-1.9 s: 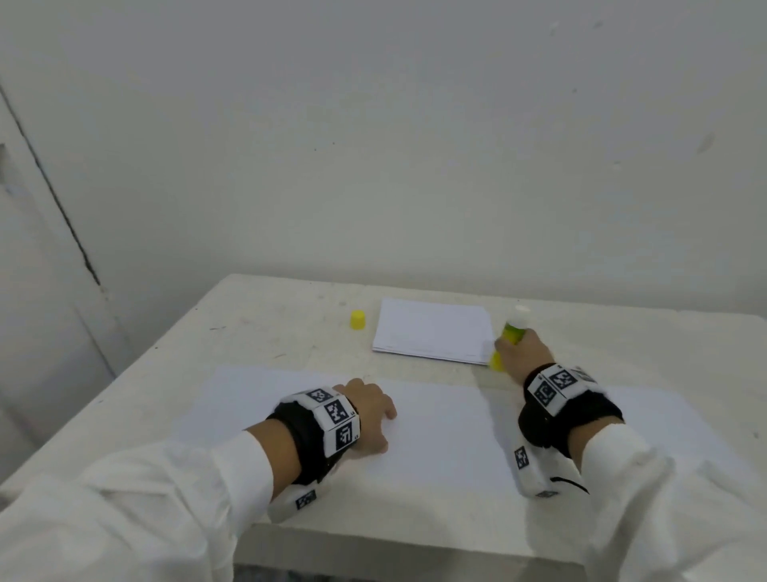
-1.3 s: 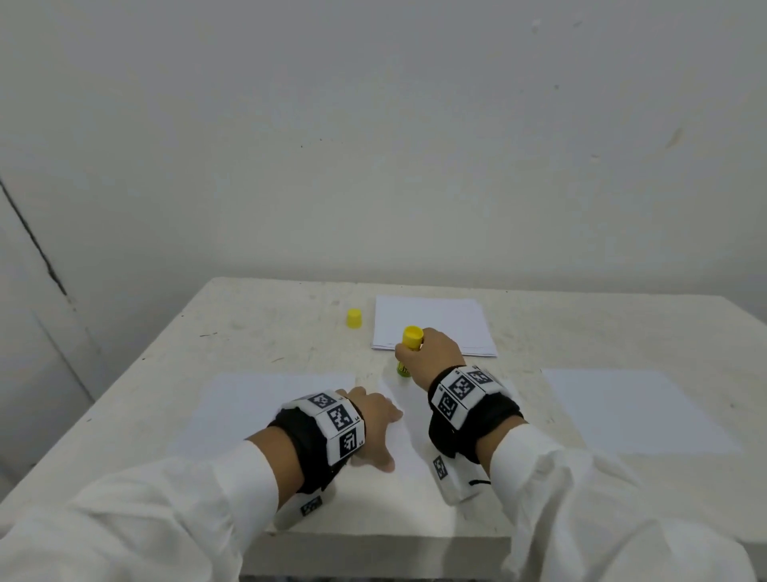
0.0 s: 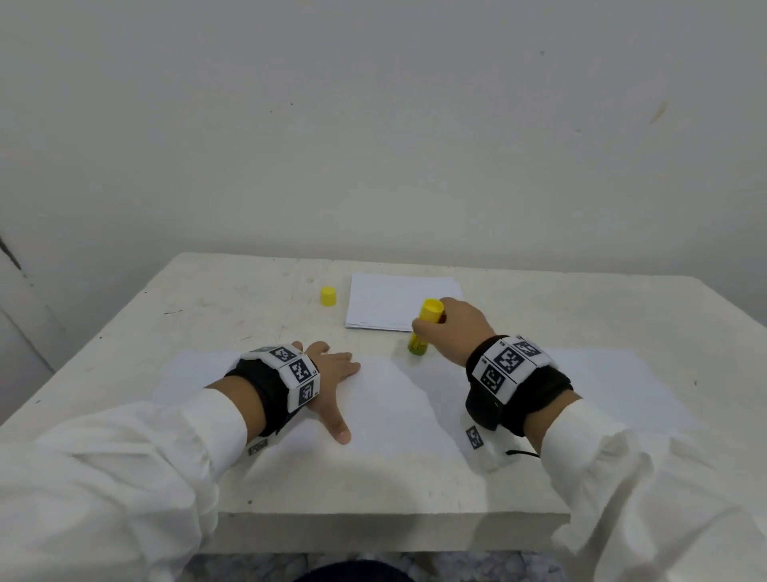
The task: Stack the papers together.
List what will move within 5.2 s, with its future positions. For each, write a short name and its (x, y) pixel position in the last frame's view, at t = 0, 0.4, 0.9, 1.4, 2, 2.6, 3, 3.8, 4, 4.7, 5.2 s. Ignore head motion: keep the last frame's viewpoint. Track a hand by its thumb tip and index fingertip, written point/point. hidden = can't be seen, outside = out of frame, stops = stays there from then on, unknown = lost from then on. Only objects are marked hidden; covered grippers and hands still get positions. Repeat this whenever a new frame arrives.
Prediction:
yellow glue stick: (424, 328) (359, 359) (381, 409) (500, 406) (489, 344) (497, 365) (519, 411) (498, 323) stops
white paper sheet: (198, 378) (198, 378) (198, 378) (198, 378) (198, 378) (198, 378) (198, 378) (198, 378) (198, 378) (255, 408) (257, 399)
left hand: (349, 439)/(356, 358) (346, 450)/(353, 372) (349, 457)/(347, 372) (349, 456)/(341, 384) (375, 419)/(369, 339) (455, 416)/(439, 369) (458, 412)/(445, 361) (459, 425)/(449, 391) (453, 422)/(450, 385) (228, 420)/(226, 358) (232, 422)/(226, 368)
right hand: (418, 323)/(436, 328) (346, 356)/(367, 359) (366, 408)/(387, 409) (489, 403)/(497, 401) (481, 340)/(504, 347) (484, 361)/(513, 365) (509, 412)/(524, 412) (495, 337)/(501, 322) (495, 340)/(506, 325) (296, 400)/(333, 365) (286, 409)/(315, 373)

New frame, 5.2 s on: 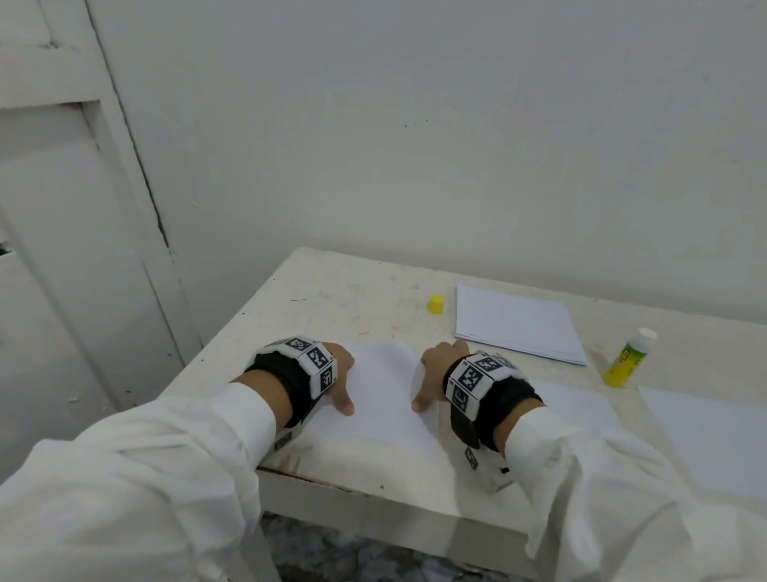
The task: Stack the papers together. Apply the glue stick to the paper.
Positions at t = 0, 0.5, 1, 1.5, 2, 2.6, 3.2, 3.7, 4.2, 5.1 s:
white paper sheet: (374, 391) (369, 397) (353, 380) (357, 370) (361, 364) (365, 368) (363, 384) (476, 355) (558, 424) (559, 430)
left hand: (353, 408)/(345, 357) (348, 408)/(343, 306) (317, 321)/(306, 326) (295, 374)/(286, 377) (304, 359)/(296, 369) (309, 365)/(309, 377) (314, 372)/(313, 381) (407, 367)/(395, 320) (477, 437)/(484, 422) (483, 444)/(477, 424)
right hand: (404, 406)/(428, 376) (409, 407)/(418, 402) (407, 389)/(404, 391) (413, 381)/(410, 389) (411, 383)/(413, 391) (408, 391)/(418, 389) (405, 392)/(412, 397) (530, 409)/(534, 398) (612, 469)/(630, 474) (623, 475)/(635, 471)

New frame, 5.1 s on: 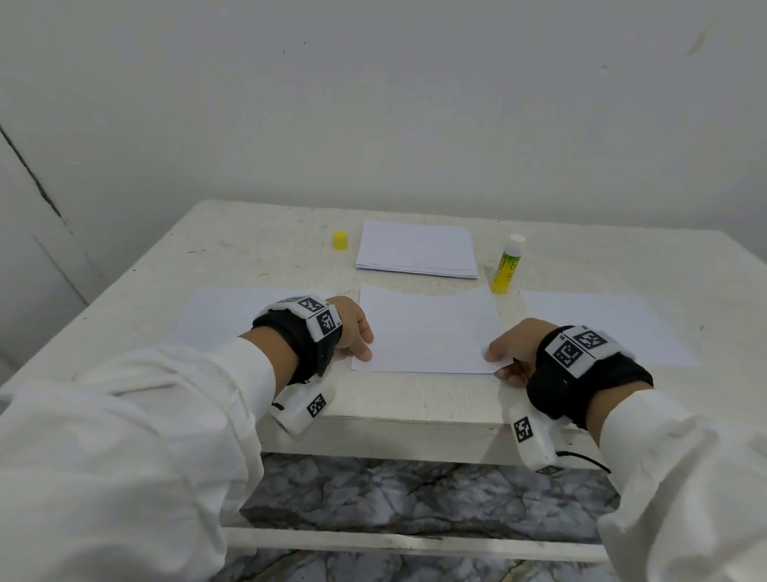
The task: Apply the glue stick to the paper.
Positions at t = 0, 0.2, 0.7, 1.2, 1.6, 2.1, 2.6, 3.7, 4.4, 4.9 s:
white paper sheet: (428, 330) (428, 330) (429, 328) (429, 329) (428, 330) (403, 334) (403, 334) (403, 334) (403, 334) (423, 324)
left hand: (371, 356)/(368, 340) (371, 356)/(367, 340) (369, 355)/(365, 340) (368, 356)/(366, 341) (368, 355)/(365, 333) (371, 365)/(368, 305) (365, 368)/(365, 297) (365, 369)/(367, 294) (370, 367)/(358, 303) (361, 310)/(379, 300)
right hand: (491, 363)/(501, 358) (491, 364)/(499, 356) (499, 362)/(504, 360) (496, 362)/(511, 351) (494, 367)/(508, 357) (392, 374)/(414, 350) (442, 367)/(447, 291) (411, 378)/(379, 331) (494, 374)/(478, 298) (473, 353)/(470, 309)

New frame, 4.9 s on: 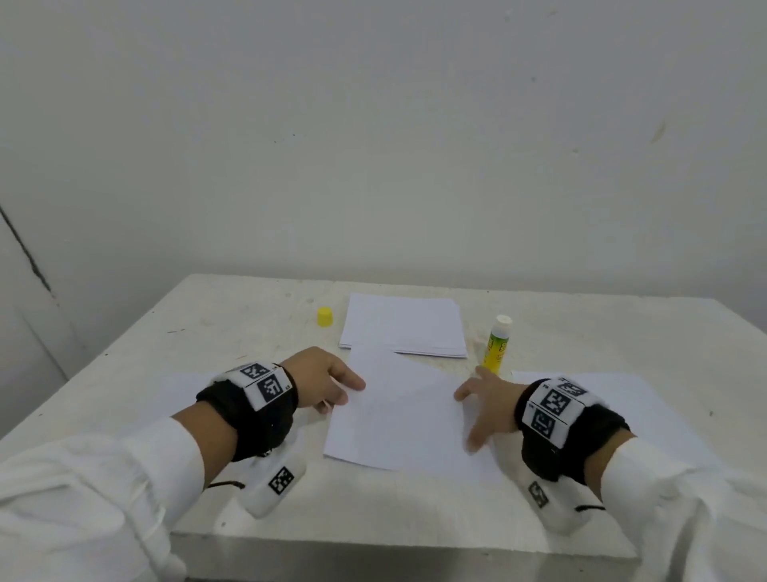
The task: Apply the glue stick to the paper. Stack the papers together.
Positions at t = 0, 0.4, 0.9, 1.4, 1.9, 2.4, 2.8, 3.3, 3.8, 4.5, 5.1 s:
yellow glue stick: (496, 344) (496, 344) (496, 344) (496, 344) (496, 344) (496, 344) (496, 344) (496, 344) (475, 322) (376, 350) (465, 340)
white paper sheet: (407, 414) (395, 332) (397, 324) stops
white paper sheet: (629, 410) (629, 410) (629, 410) (629, 410) (589, 416) (578, 407) (512, 449) (422, 425) stops
left hand: (340, 399)/(360, 387) (340, 327)/(345, 312) (342, 333)/(346, 333) (458, 374)/(439, 381) (575, 427)/(525, 380) (574, 408)/(552, 339) (468, 424)/(469, 405) (372, 417)/(373, 383) (385, 439)/(376, 391) (367, 455)/(367, 406) (365, 469)/(367, 384)
right hand: (463, 448)/(458, 393) (450, 339)/(446, 337) (439, 348)/(453, 322) (546, 407)/(549, 400) (617, 450)/(650, 448) (621, 453)/(660, 443) (551, 380)/(570, 377) (483, 360)/(497, 355) (466, 336)/(491, 322) (368, 346)/(387, 353) (456, 347)/(472, 357)

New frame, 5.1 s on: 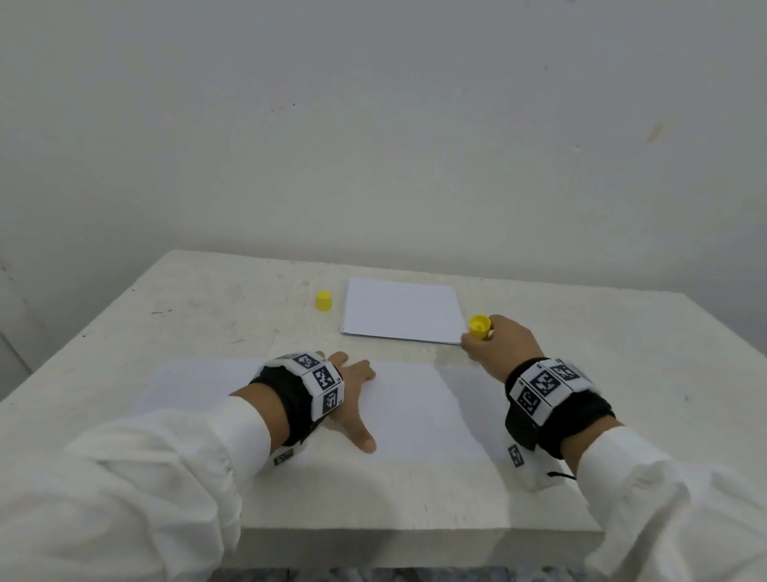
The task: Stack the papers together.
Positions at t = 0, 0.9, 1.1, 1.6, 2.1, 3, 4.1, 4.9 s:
yellow glue stick: (478, 330) (424, 415) (485, 418) (503, 354) (506, 356) (540, 332) (541, 346) (541, 346)
white paper sheet: (198, 386) (198, 386) (198, 386) (198, 386) (198, 386) (198, 386) (242, 419) (241, 409)
left hand: (379, 458)/(372, 372) (364, 452)/(368, 359) (364, 455)/(367, 361) (374, 457)/(369, 349) (472, 420)/(458, 380) (471, 421)/(464, 384) (235, 417)/(227, 358) (216, 417)/(195, 364)
right hand: (466, 337)/(483, 347) (409, 417)/(432, 421) (472, 417)/(482, 417) (493, 349)/(516, 359) (492, 353)/(518, 359) (530, 346)/(531, 343) (353, 378)/(369, 372) (268, 421)/(290, 395)

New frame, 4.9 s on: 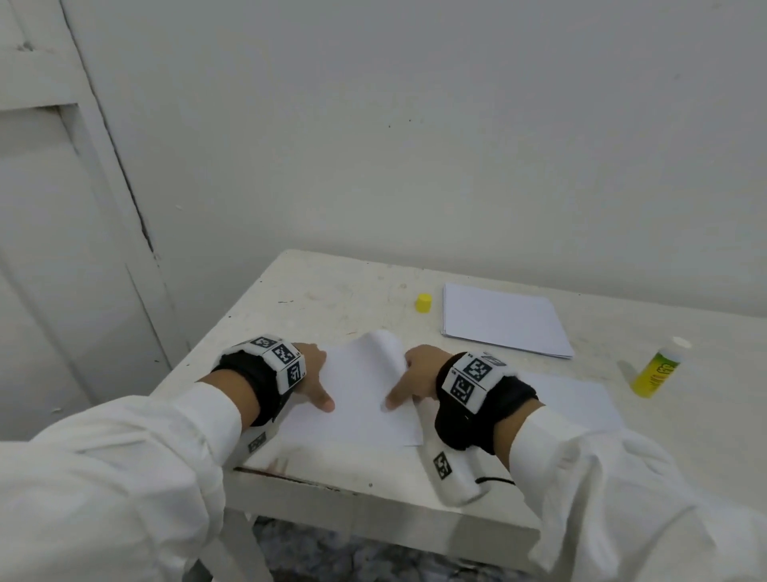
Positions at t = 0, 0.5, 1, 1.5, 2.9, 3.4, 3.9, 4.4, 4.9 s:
white paper sheet: (357, 394) (475, 366) (580, 409) (574, 418) (589, 423) (585, 426) (564, 417) stops
left hand: (338, 397)/(316, 349) (396, 380)/(394, 373) (482, 422)/(487, 412) (475, 428)/(483, 421) (473, 434)/(477, 421) (474, 438)/(477, 401) (473, 455)/(471, 369) (479, 453)/(466, 365) (569, 473)/(550, 377)
right hand: (388, 406)/(402, 386) (519, 393)/(519, 383) (619, 437)/(630, 431) (614, 448)/(618, 437) (633, 459)/(638, 450) (627, 460)/(631, 441) (482, 448)/(477, 376) (618, 471)/(602, 386) (603, 484)/(574, 394)

